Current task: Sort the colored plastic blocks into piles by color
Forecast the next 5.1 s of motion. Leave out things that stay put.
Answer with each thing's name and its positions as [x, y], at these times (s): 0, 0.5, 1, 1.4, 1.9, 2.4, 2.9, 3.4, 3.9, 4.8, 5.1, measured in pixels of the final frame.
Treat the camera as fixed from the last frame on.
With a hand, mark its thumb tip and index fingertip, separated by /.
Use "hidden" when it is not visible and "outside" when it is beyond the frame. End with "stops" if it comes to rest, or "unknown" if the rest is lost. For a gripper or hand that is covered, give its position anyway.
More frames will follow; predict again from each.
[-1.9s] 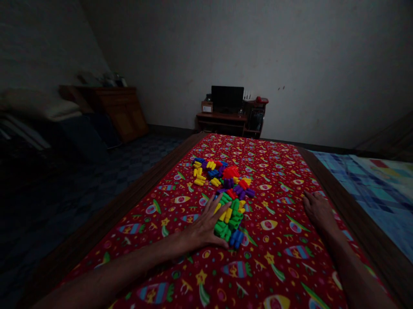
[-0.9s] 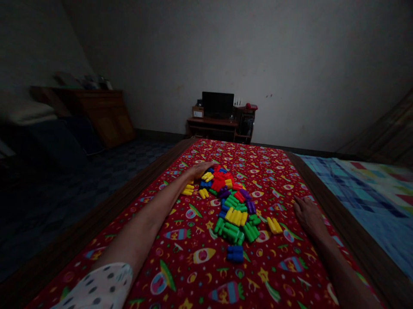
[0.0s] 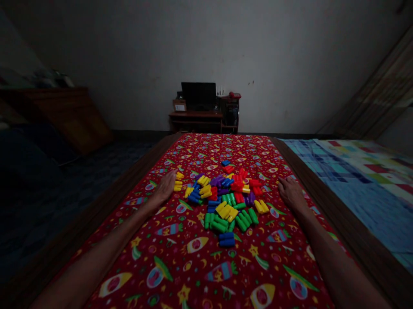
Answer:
yellow plastic block: [261, 207] [261, 207] [261, 207] [259, 208] [254, 211] [255, 203] [255, 203] [253, 203] [278, 164] stops
blue three-prong plastic block: [195, 196] [211, 207] [191, 211] stops
left hand: [177, 175]/[182, 171] [222, 167]/[229, 162] [239, 168]/[241, 172] [272, 213]/[275, 208] [253, 237]/[264, 225] [235, 224]/[243, 214] [209, 179]/[216, 171] [190, 176]/[194, 174] [190, 177]/[196, 176] [190, 177]/[196, 176] [198, 176]/[203, 171]
right hand: [279, 183]/[278, 180] [279, 183]/[277, 179] [278, 183]/[278, 179] [279, 182]/[278, 178] [280, 183]/[278, 179] [279, 182]/[278, 179] [273, 180]/[269, 175] [256, 206]/[252, 201] [279, 162]/[279, 164] [236, 184]/[237, 185] [222, 183]/[228, 187]

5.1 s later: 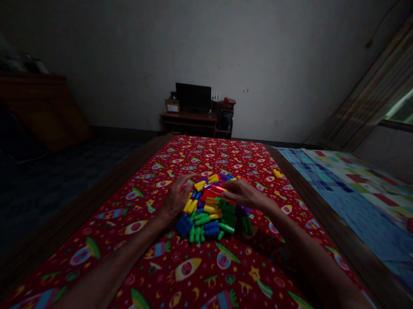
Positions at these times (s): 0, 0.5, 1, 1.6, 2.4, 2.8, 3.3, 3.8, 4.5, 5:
yellow plastic block: hidden [240, 171] [278, 173] [280, 173] [280, 173] [280, 173] [280, 173] [280, 173] hidden hidden
yellow plastic block: [235, 180] [235, 180] [235, 180] [235, 180] [248, 171] [273, 173] [273, 176] [273, 176] hidden hidden
yellow plastic block: hidden [238, 190] [238, 190] [238, 190] [238, 190] [238, 190] [238, 190] [236, 189] [257, 174] [272, 174]
left hand: [193, 184]/[198, 179] [201, 190]/[201, 191] stops
right hand: [220, 194]/[227, 198] [241, 168]/[242, 176] [280, 175]/[281, 176] [243, 178]/[239, 176] [253, 173]/[250, 172] [273, 176]/[270, 176] [246, 177]/[240, 177] [238, 192]/[235, 192] [254, 169]/[253, 169] [275, 172]/[273, 172]

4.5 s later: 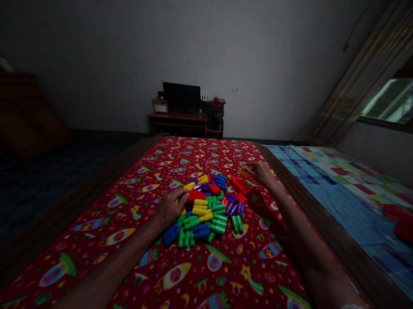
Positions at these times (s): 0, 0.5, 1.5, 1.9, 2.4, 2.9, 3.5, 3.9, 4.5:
yellow plastic block: [246, 173] [261, 172] [261, 176] hidden hidden hidden hidden hidden hidden
yellow plastic block: [203, 180] [203, 180] [227, 170] [236, 167] [269, 175] [268, 175] hidden hidden hidden
yellow plastic block: [190, 186] [190, 186] [190, 186] [190, 186] [190, 186] [190, 186] [190, 190] [190, 187] [207, 184]
left hand: [189, 194]/[190, 196] [189, 194]/[190, 195] [190, 193]/[192, 195] [190, 194]/[191, 195] [190, 193]/[191, 196] [189, 194]/[192, 193] [189, 195]/[190, 187] [188, 193]/[184, 181] [188, 193]/[190, 183]
right hand: [244, 168]/[243, 168] [264, 169]/[262, 170] [205, 183]/[201, 184] [238, 167]/[237, 170] [274, 171]/[271, 181] [273, 170]/[270, 170] [215, 187]/[214, 191] [205, 194]/[200, 186] [211, 183]/[206, 180]

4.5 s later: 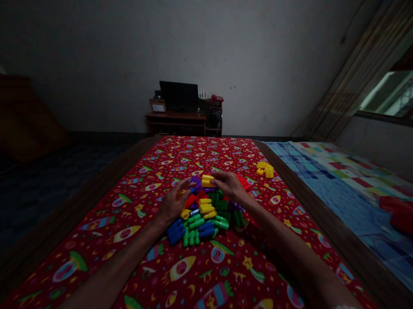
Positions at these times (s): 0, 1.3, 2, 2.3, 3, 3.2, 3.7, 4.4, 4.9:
yellow plastic block: hidden [180, 191] [204, 180] [247, 158] [266, 168] hidden hidden hidden hidden
yellow plastic block: hidden [181, 204] [181, 204] [181, 204] [181, 202] [180, 198] [195, 187] [203, 183] [260, 162]
left hand: [190, 190]/[191, 181] [179, 192]/[180, 185] [194, 187]/[193, 179] [180, 202]/[185, 195] [179, 208]/[185, 200] [180, 204]/[181, 198] [195, 193]/[195, 182] [195, 193]/[199, 178] [187, 211]/[187, 211]
right hand: [212, 180]/[207, 177] [253, 161]/[252, 164] [209, 185]/[204, 180] [249, 160]/[247, 165] [272, 169]/[270, 170] [274, 167]/[271, 169] [207, 186]/[207, 192] [204, 188]/[205, 180] [260, 162]/[259, 161]

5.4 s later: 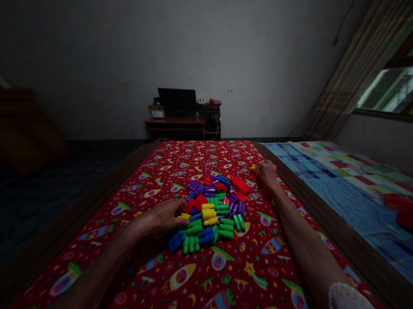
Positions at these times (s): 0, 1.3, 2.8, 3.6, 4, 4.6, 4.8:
yellow plastic block: [185, 216] [207, 179] hidden hidden hidden hidden hidden
yellow plastic block: [208, 211] [208, 211] [200, 196] [260, 169] [253, 171] hidden hidden
yellow plastic block: [210, 221] [210, 221] [210, 221] [211, 214] [211, 213] [206, 197] [210, 185]
left hand: [188, 221]/[186, 214] [201, 205]/[202, 199] [203, 199]/[202, 199] [209, 217]/[212, 215] [208, 215]/[212, 213] [204, 200]/[200, 198] [199, 195]/[196, 194]
right hand: [258, 166]/[256, 170] [211, 184]/[215, 189] [207, 201]/[205, 202] [260, 165]/[261, 164] [257, 169]/[257, 169] [214, 192]/[211, 194] [216, 185]/[214, 186]

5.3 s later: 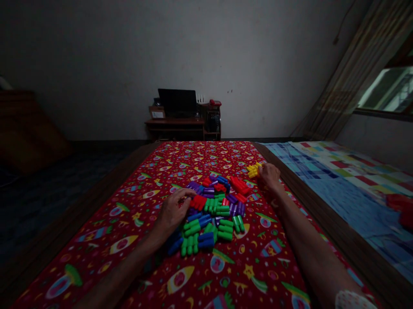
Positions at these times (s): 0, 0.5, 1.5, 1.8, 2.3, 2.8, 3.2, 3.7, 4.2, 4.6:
red plastic block: hidden hidden [210, 200] [209, 194] [233, 170] stops
red plastic block: hidden hidden [238, 212] [238, 212] [238, 212] [238, 212] [235, 210] [235, 179] [234, 174] [233, 173]
left hand: [189, 198]/[195, 197] [173, 191]/[178, 187] [165, 187]/[179, 187] [167, 187]/[178, 188] [168, 189]/[178, 189] stops
right hand: [260, 167]/[262, 169] [232, 170]/[232, 178] [202, 190]/[198, 187] [215, 193]/[213, 195] [236, 174]/[234, 175] [238, 201]/[238, 199] [233, 206]/[229, 205] [241, 178]/[237, 177] [235, 184]/[235, 189] [228, 191]/[228, 195]

